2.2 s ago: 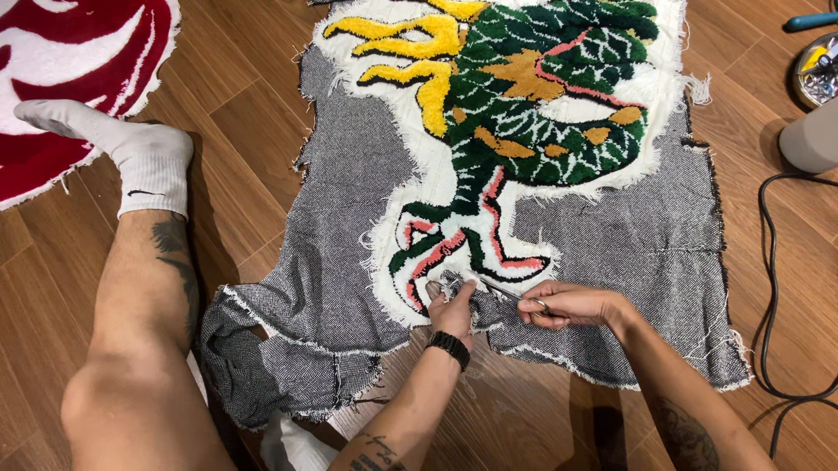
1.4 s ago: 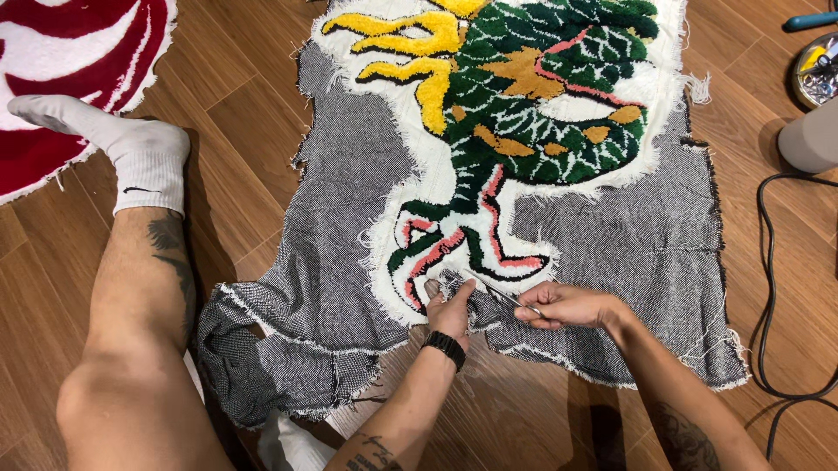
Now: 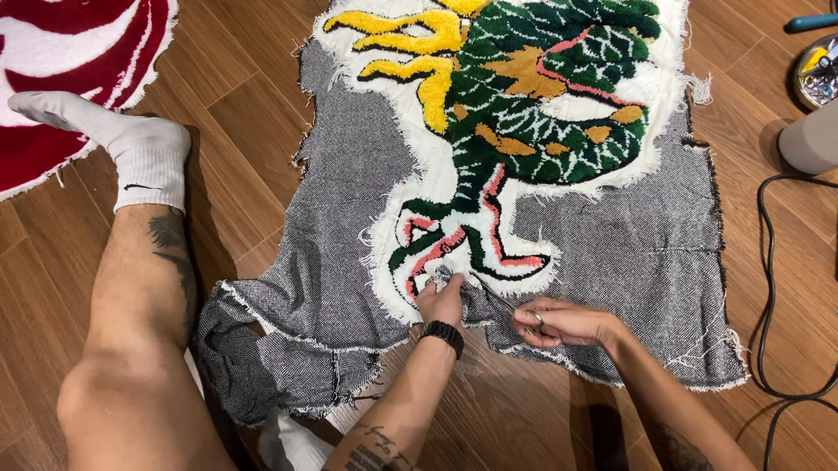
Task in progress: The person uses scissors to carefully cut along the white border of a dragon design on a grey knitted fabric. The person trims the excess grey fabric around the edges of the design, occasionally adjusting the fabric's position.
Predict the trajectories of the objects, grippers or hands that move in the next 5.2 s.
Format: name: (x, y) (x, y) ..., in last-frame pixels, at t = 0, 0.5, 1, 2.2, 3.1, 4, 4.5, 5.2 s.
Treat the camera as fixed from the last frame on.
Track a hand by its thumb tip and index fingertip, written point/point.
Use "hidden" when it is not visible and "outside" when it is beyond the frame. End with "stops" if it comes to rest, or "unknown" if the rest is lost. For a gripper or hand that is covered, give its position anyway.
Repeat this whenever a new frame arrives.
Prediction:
metal scissors: (503, 302) (495, 294) (495, 297) (482, 299) (473, 300) (467, 299) stops
right hand: (514, 314)/(521, 336) (493, 298)/(502, 323) (493, 304)/(505, 323) (482, 304)/(484, 326) (469, 303)/(476, 324) (462, 297)/(466, 318) (459, 291)/(458, 314) (454, 290)/(454, 314)

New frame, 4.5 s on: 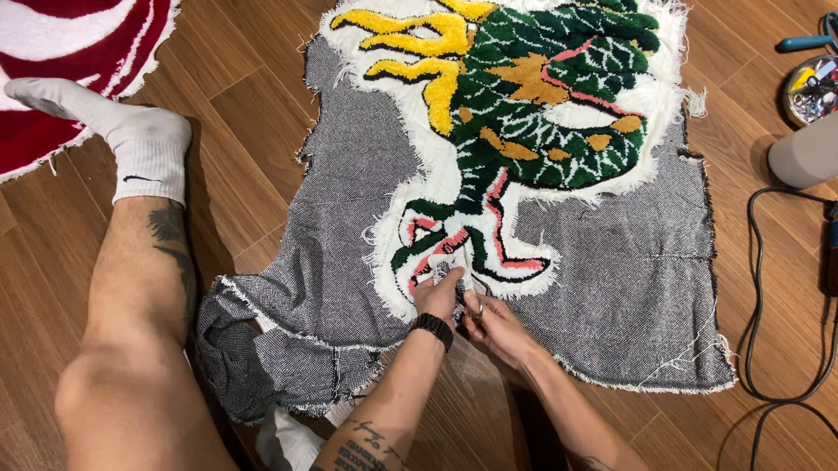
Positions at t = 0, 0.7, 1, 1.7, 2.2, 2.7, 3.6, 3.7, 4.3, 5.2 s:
metal scissors: (470, 296) (466, 295) (481, 309) (496, 290) (490, 304) (457, 284) (441, 288) (440, 287) stops
left hand: (466, 272)/(441, 283) (465, 267)/(433, 277) (461, 270)/(432, 272) (464, 290)/(444, 319) (456, 269)/(456, 263) (438, 285)/(478, 285) (422, 289)/(443, 313) (418, 287)/(437, 313) (427, 270)/(434, 256) (431, 267)/(448, 240)
right hand: (463, 291)/(461, 314) (459, 290)/(457, 314) (476, 321)/(486, 348) (486, 302)/(488, 326) (483, 324)/(488, 348) (450, 297)/(447, 322) (431, 278)/(425, 303) stops

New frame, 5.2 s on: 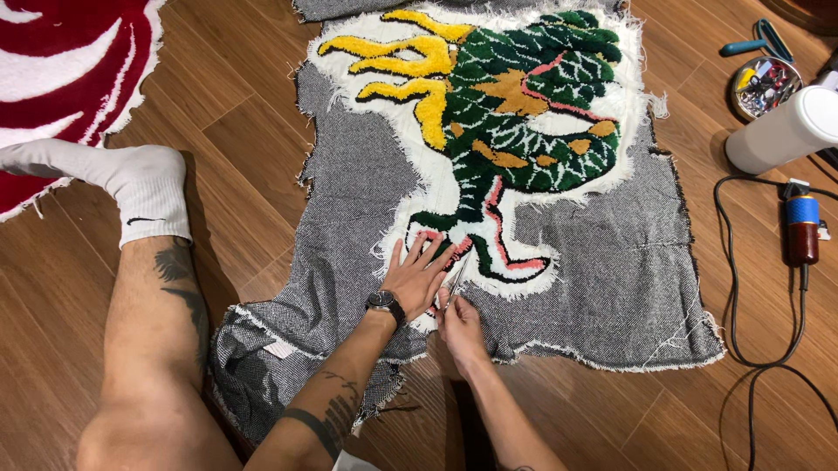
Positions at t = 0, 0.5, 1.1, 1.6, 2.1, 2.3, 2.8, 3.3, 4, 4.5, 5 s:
metal scissors: (453, 287) (453, 288) (453, 306) (501, 299) (498, 286) (496, 285) (489, 282) (492, 281) (495, 274) stops
left hand: (443, 274)/(455, 247) (443, 275)/(455, 247) (452, 274)/(453, 248) (472, 281)/(465, 282) (465, 277)/(460, 271) (466, 276)/(465, 269) (468, 278)/(471, 270) (464, 275)/(468, 270) (467, 275)/(469, 275) (465, 273)/(464, 274) (473, 263)/(461, 261)
right hand: (443, 287)/(439, 311) (440, 289)/(439, 314) (443, 316)/(441, 339) (491, 314)/(495, 334) (506, 295)/(507, 320) (498, 292)/(498, 316) (491, 283)/(492, 307) (496, 289)/(499, 312) (497, 280)/(503, 299) stops

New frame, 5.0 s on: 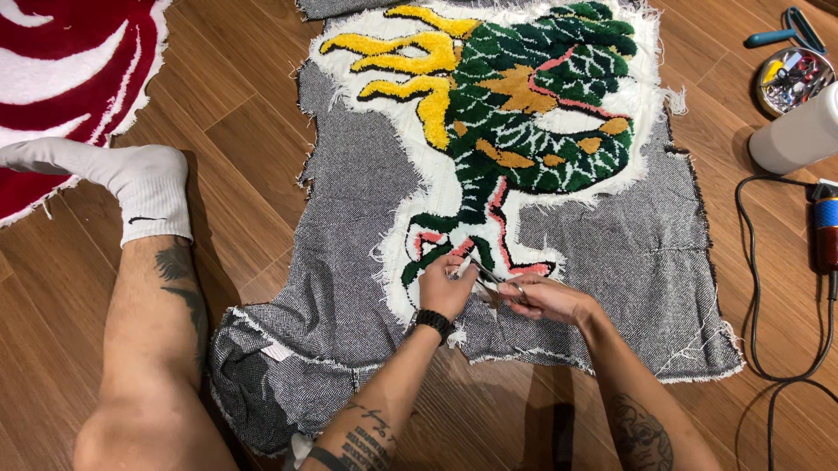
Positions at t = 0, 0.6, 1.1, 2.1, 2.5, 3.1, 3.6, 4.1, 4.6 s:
metal scissors: (495, 279) (530, 278) (511, 279) (504, 274) (503, 274) (502, 274) (515, 284) (548, 280) (593, 281)
left hand: (473, 267)/(461, 265) (471, 267)/(464, 267) (471, 269)/(469, 268) (471, 272)/(467, 269) (471, 274)/(467, 269) (470, 274)/(467, 269) (481, 289)/(474, 284) (474, 299)/(474, 287) (494, 341)/(488, 325)
right hand: (500, 286)/(506, 305) (543, 309)/(547, 285) (529, 305)/(529, 280) (528, 296)/(527, 284) (524, 299)/(527, 282) (523, 297)/(522, 284) (535, 313)/(539, 297) (552, 307)/(562, 302) (582, 308)/(585, 306)

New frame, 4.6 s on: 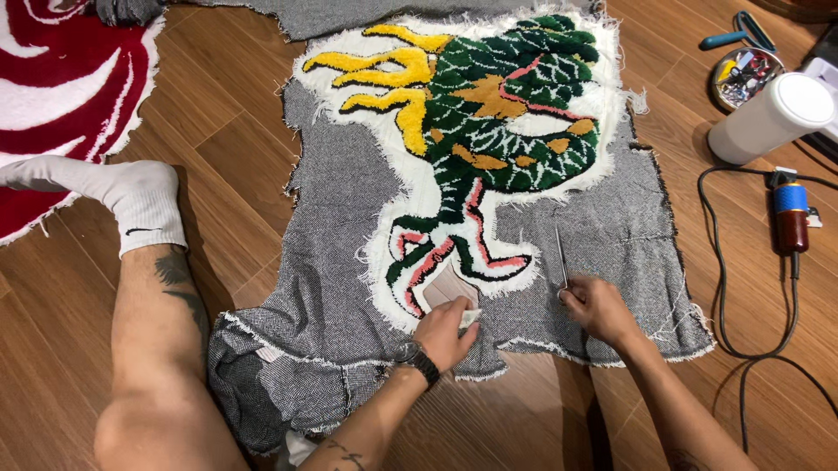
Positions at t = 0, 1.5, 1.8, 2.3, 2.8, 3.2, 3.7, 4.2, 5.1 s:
metal scissors: (563, 266) (560, 337) (560, 337) (560, 337) (536, 297) (546, 321) (546, 321) (543, 308) (555, 297)
small grey fabric scrap: (477, 343) (498, 326) (519, 325) (487, 328) (384, 274) (474, 311) (699, 295) (766, 263) (766, 263)
left hand: (476, 330)/(470, 315) (482, 326)/(480, 300) (503, 332)/(501, 300) (481, 320)/(474, 309) (392, 284)/(390, 269) (464, 312)/(467, 288) (484, 325)/(484, 301) (467, 307)/(465, 296) (371, 309)/(344, 263)
right hand: (560, 296)/(563, 295) (497, 318)/(498, 293) (525, 326)/(524, 296) (488, 343)/(485, 300) (523, 313)/(528, 298) (471, 310)/(475, 283) (700, 290)/(712, 294) (539, 321)/(543, 309) (549, 321)/(555, 309)

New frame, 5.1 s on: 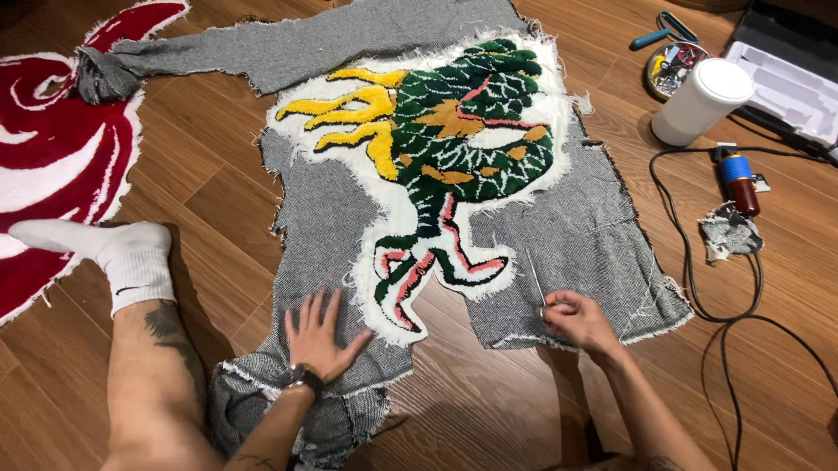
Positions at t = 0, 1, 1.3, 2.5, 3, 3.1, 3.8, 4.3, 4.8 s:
metal scissors: (540, 289) (440, 323) (430, 324) (399, 212) (430, 222) (435, 225) (469, 333) (502, 434) (573, 347)
grey fabric with tufted dragon design: (440, 194) (440, 194) (440, 194) (439, 187) (446, 192) (434, 190) (447, 217) stops
left hand: (373, 329)/(342, 290) (435, 296)/(463, 288) (440, 298)/(457, 295) (422, 178)/(419, 141) (424, 185)/(405, 155) (416, 194)/(389, 167) (434, 222)/(404, 198) (433, 338)/(440, 280) (452, 315)/(450, 280)
right hand: (542, 315)/(546, 303) (433, 337)/(421, 348) (421, 336)/(408, 346) (403, 247)/(419, 237) (432, 258)/(446, 246) (436, 260)/(450, 246) (397, 375)/(408, 357) (527, 466)/(527, 446) (555, 371)/(542, 379)

